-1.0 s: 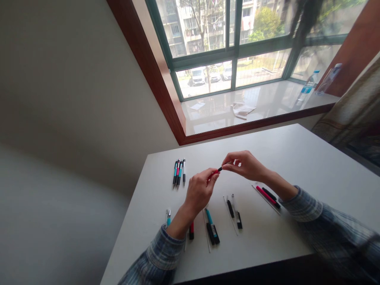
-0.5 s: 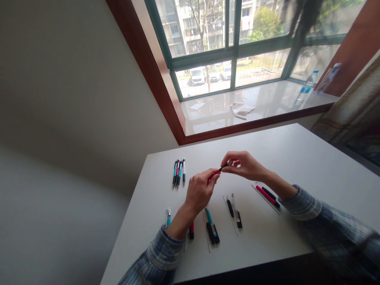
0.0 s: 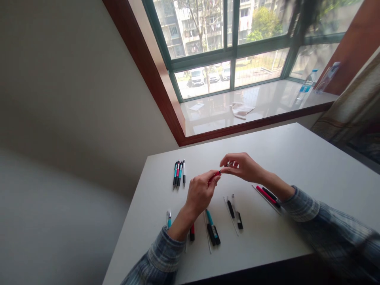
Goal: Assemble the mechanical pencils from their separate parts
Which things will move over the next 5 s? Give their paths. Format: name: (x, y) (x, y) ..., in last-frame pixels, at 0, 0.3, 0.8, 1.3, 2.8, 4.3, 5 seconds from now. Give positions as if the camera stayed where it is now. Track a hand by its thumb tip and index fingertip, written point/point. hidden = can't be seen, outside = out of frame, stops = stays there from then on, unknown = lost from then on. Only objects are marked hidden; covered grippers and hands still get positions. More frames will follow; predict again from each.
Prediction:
red mechanical pencil: (218, 173) (218, 173) (217, 172) (216, 169) (214, 170) (184, 169) (185, 174)
left hand: (219, 176)/(222, 177) (219, 176)/(222, 176) (218, 175)/(221, 173) (216, 174)/(218, 170) (216, 174)/(217, 169) (187, 168)/(189, 165) (154, 259)/(161, 242)
right hand: (220, 171)/(222, 170) (220, 170)/(223, 170) (221, 174)/(219, 169) (218, 171)/(218, 169) (223, 160)/(220, 163) (217, 181)/(213, 183) (217, 181)/(214, 183)

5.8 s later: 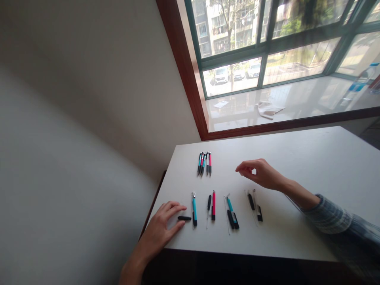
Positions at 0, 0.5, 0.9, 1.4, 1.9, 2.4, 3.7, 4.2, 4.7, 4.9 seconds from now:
black pencil grip section: (184, 218) (184, 219) (175, 210) (170, 203) (191, 161) (205, 164) (205, 166) stops
small silver cone tip: (194, 195) (194, 195) (194, 196) (193, 197) (213, 168) (210, 165) (211, 165) (213, 167) stops
left hand: (183, 220)/(188, 210) (184, 219)/(187, 219) (176, 214)/(174, 212) (170, 206)/(169, 201) (192, 163)/(187, 160) (209, 168)/(208, 164) (212, 170)/(211, 166) stops
right hand: (240, 173)/(237, 174) (218, 189)/(215, 190) (194, 195)/(197, 197) (193, 197)/(196, 198) (214, 168)/(213, 167) (211, 167)/(211, 164) (211, 167)/(212, 168) (213, 166)/(215, 170) stops

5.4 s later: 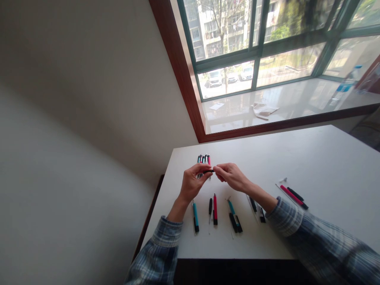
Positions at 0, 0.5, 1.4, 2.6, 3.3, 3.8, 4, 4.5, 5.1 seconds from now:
black pencil grip section: (208, 170) (221, 175) stops
teal pencil barrel with black clip: (195, 217) (195, 217) (201, 218) (168, 210) (188, 228) (184, 192) (187, 193) (186, 195) (184, 199)
small silver cone tip: (214, 169) (219, 172) (227, 175) hidden hidden (229, 175) stops
thin pencil lead tube: hidden hidden hidden (182, 193) (209, 183) (212, 173) (213, 173) (215, 170) (214, 173)
small metal spring: hidden hidden hidden (205, 217) (202, 222) (204, 218) (204, 216) (206, 213) (197, 198)
left hand: (213, 173)/(212, 167) (201, 215)/(198, 197) (205, 222)/(207, 210) (180, 203)/(179, 207) (200, 226)/(204, 220) (194, 189)/(194, 191) (197, 190)/(197, 192) (199, 195)/(199, 193) (197, 197)/(198, 196)
right hand: (213, 167)/(221, 180) (228, 174)/(230, 179) (228, 176)/(230, 177) (222, 176)/(223, 171) (212, 171)/(211, 176) (217, 161)/(216, 165) stops

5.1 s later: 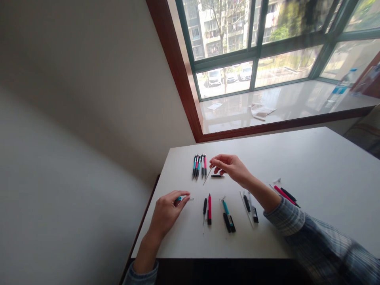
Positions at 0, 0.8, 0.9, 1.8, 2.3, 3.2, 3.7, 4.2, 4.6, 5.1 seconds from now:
teal pencil barrel with black clip: (178, 200) (179, 188) (182, 177) (206, 164) (189, 171) (185, 181) (191, 171) (193, 172) (199, 166) (204, 172)
thin pencil lead tube: (208, 175) (210, 171) (210, 167) (218, 154) (229, 165) (221, 167) (212, 167) (214, 170) (221, 165) (217, 165)
small white plastic insert: (191, 198) (191, 198) (191, 198) (191, 198) (191, 198) (194, 180) (205, 166) (206, 170) (212, 166) (210, 165)
left hand: (191, 198)/(192, 197) (189, 186)/(191, 182) (186, 175)/(193, 171) (210, 165)/(214, 165) (195, 173)/(197, 176) (195, 181)/(195, 183) (207, 168)/(204, 167) (207, 170)/(203, 171) (204, 169)/(209, 169) (210, 172)/(212, 174)
right hand: (212, 161)/(211, 165) (214, 159)/(211, 162) (217, 155)/(213, 157) (230, 143)/(223, 142) (225, 149)/(219, 154) (212, 167)/(213, 171) (207, 170)/(207, 166) (205, 172)/(207, 173) (212, 165)/(213, 165) (210, 165)/(207, 163)

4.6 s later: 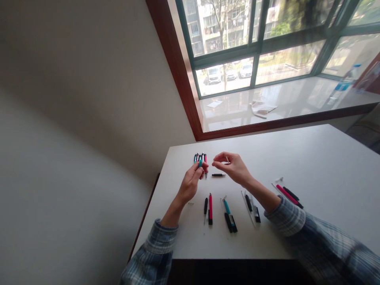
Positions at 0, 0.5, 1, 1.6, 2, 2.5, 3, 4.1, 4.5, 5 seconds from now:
teal pencil barrel with black clip: (199, 165) (204, 170) (204, 170) (180, 189) (181, 198) (181, 160) (185, 161) (193, 165) stops
thin pencil lead tube: (222, 163) (218, 163) (219, 163) (227, 156) (222, 162) (214, 159) (210, 162) (212, 165) (212, 165) (211, 161)
small metal spring: (191, 203) (191, 203) (191, 203) (191, 203) (192, 203) (196, 157) (201, 159) (207, 163) (209, 163) hidden
left hand: (204, 167)/(209, 167) (211, 171)/(213, 172) (211, 172)/(213, 173) (192, 199)/(190, 194) (193, 202)/(191, 204) (196, 160)/(195, 160) (201, 162)/(199, 162) (210, 166)/(206, 157) (212, 166)/(207, 159) (211, 163)/(209, 162)
right hand: (212, 163)/(213, 163) (211, 163)/(207, 161) (209, 164)/(209, 164) (221, 158)/(217, 157) (220, 162)/(212, 165) (218, 161)/(208, 158) (213, 163)/(210, 157) (210, 167)/(207, 164) (212, 164)/(210, 166) (212, 162)/(212, 164)

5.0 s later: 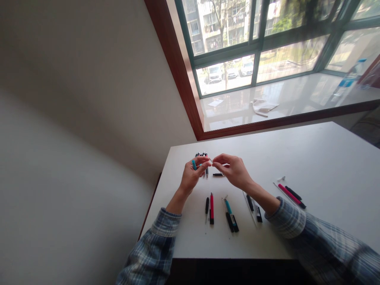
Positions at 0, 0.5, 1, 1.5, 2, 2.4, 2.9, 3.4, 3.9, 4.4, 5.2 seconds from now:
black pencil grip section: (218, 175) (218, 175) (218, 175) (218, 175) (219, 169) (233, 154) (230, 155) (229, 157) (225, 164) (224, 165) (227, 169)
teal pencil barrel with black clip: (194, 165) (217, 166) (216, 166) (207, 163) (203, 162) (208, 168) (209, 170) (210, 170) (215, 169) (215, 170) (217, 173)
small silver cone tip: (226, 175) (226, 175) (226, 175) (226, 175) (234, 162) (241, 152) (236, 152) (235, 153) (231, 160) (228, 163) hidden
thin pencil lead tube: (211, 162) (225, 151) (218, 154) (201, 147) (202, 147) (216, 159) (221, 161) (221, 162) hidden hidden hidden
left hand: (211, 163)/(209, 162) (219, 169)/(223, 172) (219, 167)/(222, 171) (208, 160)/(212, 161) (202, 157)/(209, 161) (212, 164)/(216, 169) (216, 166)/(219, 172) (216, 167)/(220, 172) (218, 169)/(224, 170) (220, 170)/(223, 172) (222, 174)/(225, 167)
right hand: (213, 163)/(213, 164) (228, 145)/(227, 144) (218, 155)/(218, 155) (216, 159)/(214, 159) (224, 169)/(222, 169) (236, 155)/(233, 152) (234, 153)/(231, 151) (233, 157)/(229, 153) (228, 165)/(224, 161) (226, 165)/(227, 165) (224, 163)/(234, 177)

